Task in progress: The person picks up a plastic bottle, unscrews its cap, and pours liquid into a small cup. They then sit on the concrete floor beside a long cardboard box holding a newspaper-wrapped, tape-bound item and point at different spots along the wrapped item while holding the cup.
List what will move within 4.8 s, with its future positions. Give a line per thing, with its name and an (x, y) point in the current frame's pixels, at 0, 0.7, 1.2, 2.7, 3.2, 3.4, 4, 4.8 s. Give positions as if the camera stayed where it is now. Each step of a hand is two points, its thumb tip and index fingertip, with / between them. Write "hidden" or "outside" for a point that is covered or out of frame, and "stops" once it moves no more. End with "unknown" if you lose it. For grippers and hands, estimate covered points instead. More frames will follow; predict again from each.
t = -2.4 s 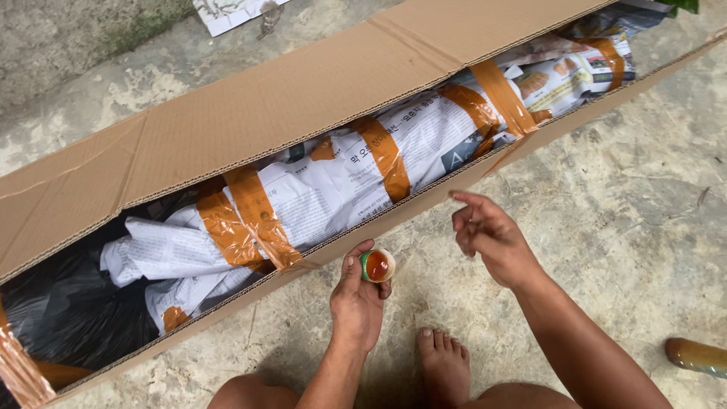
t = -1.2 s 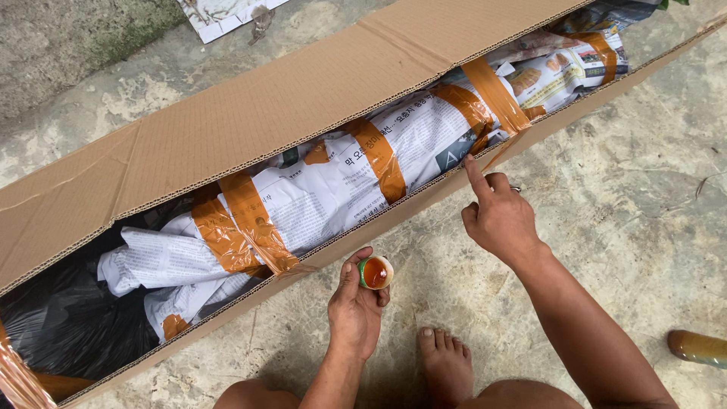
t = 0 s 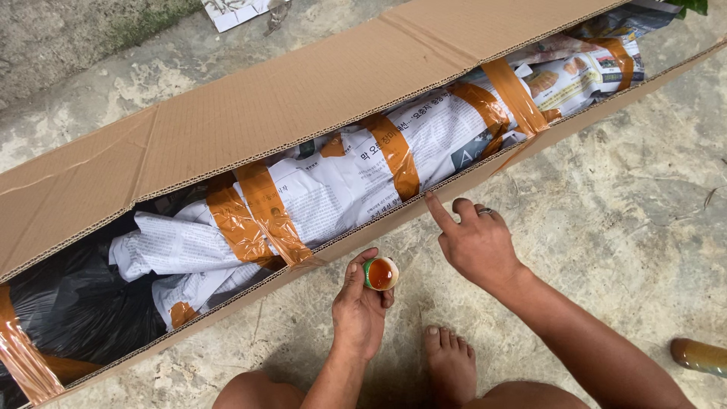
small green and white cup: (381, 274) (376, 273) (373, 263) (372, 270) (375, 271) (372, 273) (369, 277) (366, 279)
left hand: (352, 263)/(376, 254) (345, 263)/(369, 253) (349, 255)/(370, 242) (344, 262)/(364, 249) (348, 265)/(369, 252) (345, 265)/(367, 253) (342, 268)/(364, 256) (336, 272)/(360, 260)
right hand: (454, 224)/(437, 189) (448, 227)/(432, 187) (418, 297)/(384, 262) (429, 251)/(414, 194) (436, 247)/(421, 197) (441, 242)/(431, 192) (410, 258)/(398, 200) (428, 238)/(408, 205)

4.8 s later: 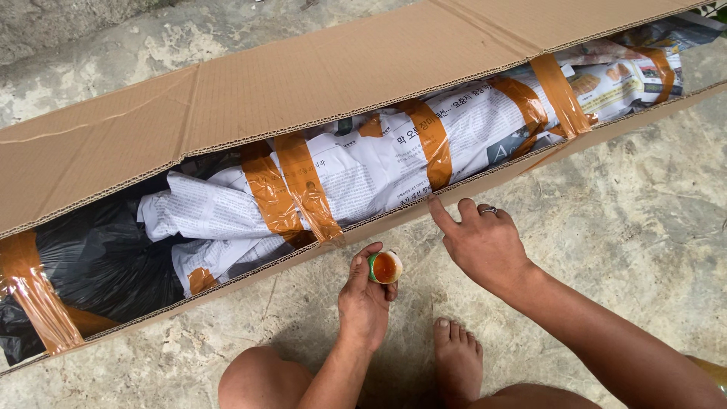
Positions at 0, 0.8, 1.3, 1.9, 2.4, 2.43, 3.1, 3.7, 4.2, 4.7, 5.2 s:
left hand: (357, 258)/(380, 248) (361, 260)/(384, 252) (363, 261)/(387, 254) (364, 264)/(387, 256) (369, 263)/(392, 256) (368, 263)/(391, 256) (361, 263)/(384, 255) (362, 263)/(386, 255) (361, 261)/(385, 253) (365, 258)/(386, 248) (372, 260)/(393, 251)
right hand: (453, 233)/(437, 198) (445, 242)/(433, 193) (498, 208)/(493, 169) (500, 213)/(487, 180) (494, 225)/(481, 176) (500, 222)/(487, 173) (456, 235)/(497, 183) (463, 232)/(473, 175) (462, 244)/(447, 198) (433, 300)/(398, 269) (431, 316)/(396, 281)

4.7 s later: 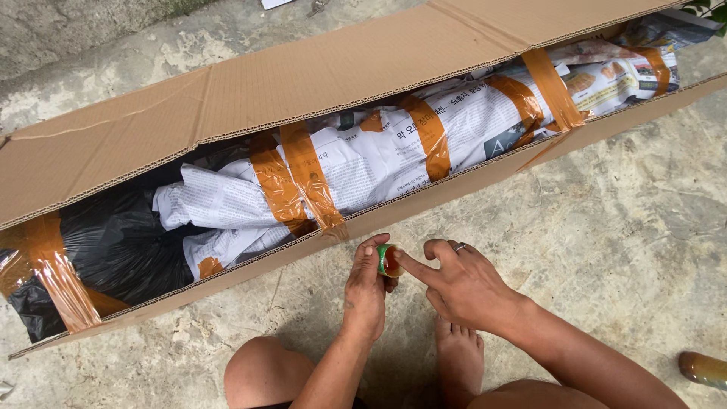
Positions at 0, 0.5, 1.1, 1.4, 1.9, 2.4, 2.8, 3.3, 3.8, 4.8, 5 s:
small green and white cup: (390, 260) (396, 263) (390, 260) (383, 260) (382, 259) (380, 264) (376, 263) (374, 265) (361, 272) stops
left hand: (368, 248)/(388, 239) (375, 250)/(395, 242) (365, 249)/(386, 239) (358, 250)/(379, 242) (356, 251)/(377, 243) (353, 256)/(375, 246) (350, 256)/(371, 247) (347, 258)/(368, 248) (336, 264)/(356, 254) stops
right hand: (434, 289)/(400, 258) (432, 304)/(398, 270) (451, 291)/(423, 263) (445, 251)/(434, 193) (426, 250)/(417, 189) (410, 257)/(393, 203) (411, 250)/(393, 205) (412, 251)/(401, 198) (391, 253)/(365, 212) (396, 256)/(378, 206) (384, 264)/(358, 213)

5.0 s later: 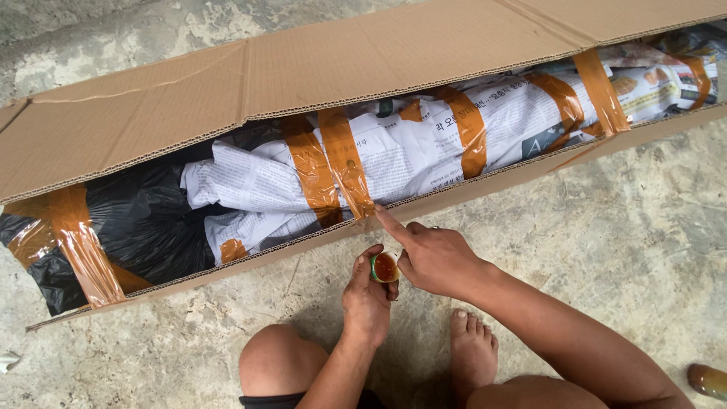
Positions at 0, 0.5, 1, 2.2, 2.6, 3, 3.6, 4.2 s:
small green and white cup: (384, 268) (385, 267) (385, 266) (379, 269) (375, 269) (377, 274) (374, 272) (350, 278)
left hand: (361, 259)/(380, 249) (359, 259)/(381, 250) (360, 256)/(380, 248) (354, 258)/(376, 251) (348, 260)/(370, 253) (352, 264)/(373, 256) (350, 264)/(370, 256) (319, 271)/(345, 257)
right hand: (409, 259)/(386, 205) (421, 253)/(402, 199) (434, 245)/(416, 197) (444, 243)/(459, 189) (431, 245)/(440, 192) (401, 257)/(385, 209) (443, 237)/(441, 185) (395, 304)/(379, 237)

